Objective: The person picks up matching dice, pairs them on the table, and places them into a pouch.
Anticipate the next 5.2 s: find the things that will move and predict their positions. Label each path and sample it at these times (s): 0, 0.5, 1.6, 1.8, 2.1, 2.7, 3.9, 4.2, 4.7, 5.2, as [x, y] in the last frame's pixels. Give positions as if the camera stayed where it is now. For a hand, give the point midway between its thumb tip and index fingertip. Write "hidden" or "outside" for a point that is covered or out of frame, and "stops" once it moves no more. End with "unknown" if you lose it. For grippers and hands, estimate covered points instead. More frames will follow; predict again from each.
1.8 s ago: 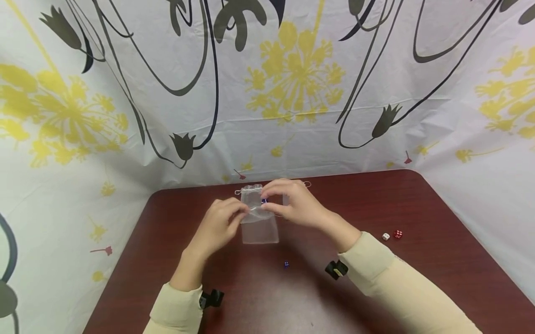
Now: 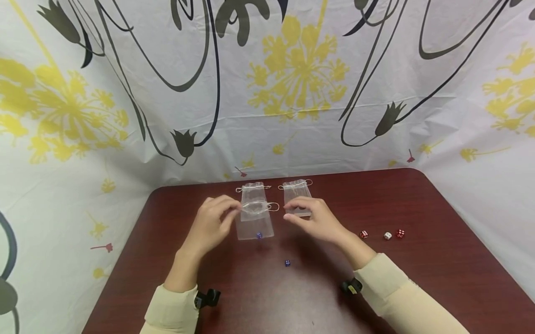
sheer white drawstring pouch: [255, 221] [254, 221] [254, 222] [253, 223] [253, 222] [256, 223] [261, 224] [264, 227] [260, 227] [261, 223]
blue die: [259, 235] [258, 235] [258, 236] [258, 237] [258, 237] [260, 238] [264, 240] [268, 242] [269, 242] [270, 238]
blue die: [288, 263] [288, 263] [288, 263] [288, 263] [288, 263] [290, 254] [280, 202] [267, 202] [258, 242] [258, 239]
left hand: [246, 209] [245, 209] [244, 210] [245, 210] [245, 210] [246, 211] [253, 213] [257, 214] [256, 213] [254, 211]
right hand: [289, 214] [293, 229] [290, 266] [290, 266] [290, 266] [293, 255] [282, 205] [269, 206] [272, 208] [280, 216]

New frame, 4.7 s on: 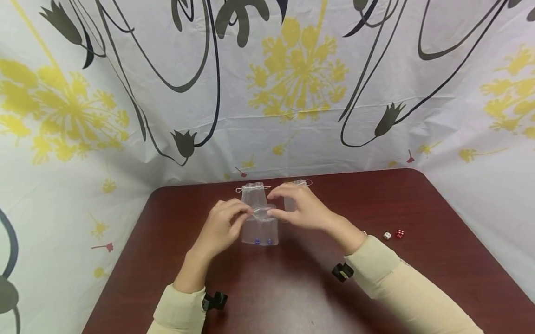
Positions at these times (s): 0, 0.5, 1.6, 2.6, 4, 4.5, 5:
sheer white drawstring pouch: [260, 227] [261, 223] [262, 218] [258, 218] [248, 210] [251, 214] [252, 216]
blue die: [269, 242] [270, 238] [269, 223] [266, 222] [258, 217] [260, 224] [260, 226]
blue die: [257, 242] [257, 239] [262, 230] [257, 229] [250, 220] [252, 228] [253, 230]
left hand: [256, 213] [254, 211] [240, 205] [229, 204] [214, 199] [212, 203] [210, 195]
right hand: [272, 208] [280, 216] [293, 206] [295, 211] [288, 198] [292, 190] [294, 186]

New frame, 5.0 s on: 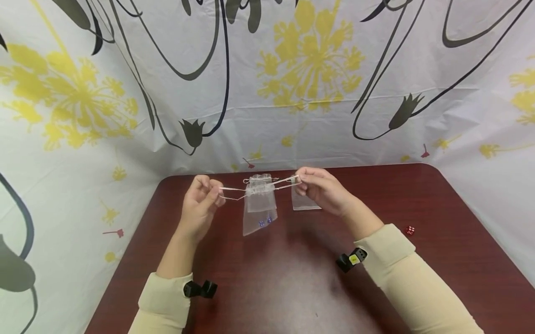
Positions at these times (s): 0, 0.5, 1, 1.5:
sheer white drawstring pouch: [260, 210] [261, 201] [258, 208] [240, 205]
blue die: [268, 220] [268, 203] hidden hidden
blue die: [261, 224] [262, 206] hidden hidden
left hand: [218, 187] [219, 192] [213, 199] [200, 192]
right hand: [304, 180] [311, 186] [304, 188] [280, 180]

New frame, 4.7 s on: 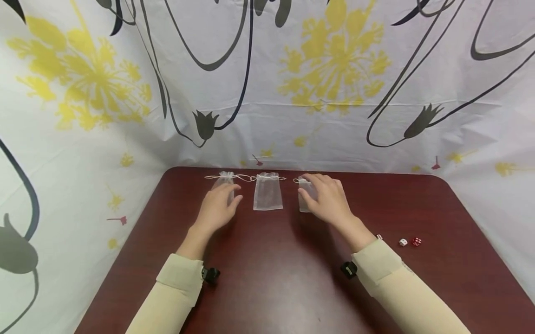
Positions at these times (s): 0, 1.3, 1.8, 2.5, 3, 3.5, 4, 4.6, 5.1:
red die: [379, 237] hidden hidden hidden [380, 238] [381, 237] [379, 234] [369, 230] [352, 228]
left hand: [245, 192] [269, 207] [272, 213] unknown
right hand: [306, 183] [345, 199] [356, 201] [382, 217] [386, 233] [385, 240] [384, 236] [374, 231] [357, 229]

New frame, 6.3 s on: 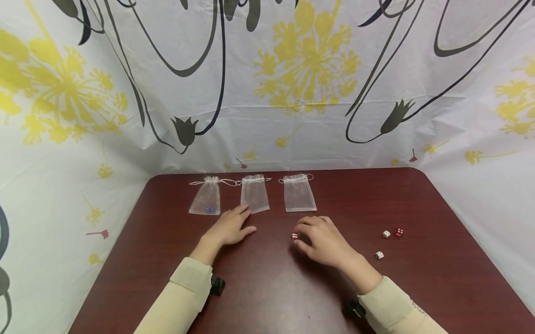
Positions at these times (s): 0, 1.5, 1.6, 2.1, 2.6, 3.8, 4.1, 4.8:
red die: [295, 237] [275, 259] stops
right hand: [299, 238] [287, 250] [294, 243] [348, 217] [376, 216] [407, 233] [406, 235] [407, 230]

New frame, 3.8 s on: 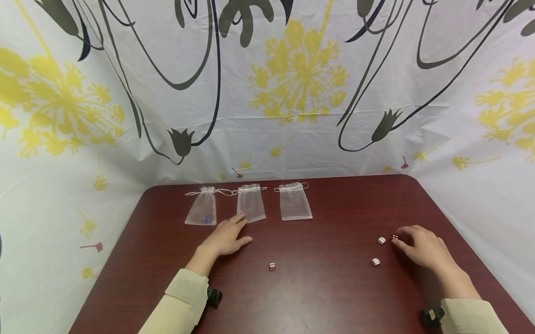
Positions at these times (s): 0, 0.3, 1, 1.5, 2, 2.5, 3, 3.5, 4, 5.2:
red die: [395, 238] [394, 238] [396, 234] [383, 224] [364, 224] [342, 230] [325, 235] [307, 246] [295, 257] [287, 266]
right hand: [400, 237] [400, 240] [401, 234] [389, 227] [370, 227] [348, 231] [330, 237] [312, 248] [301, 259] [292, 265]

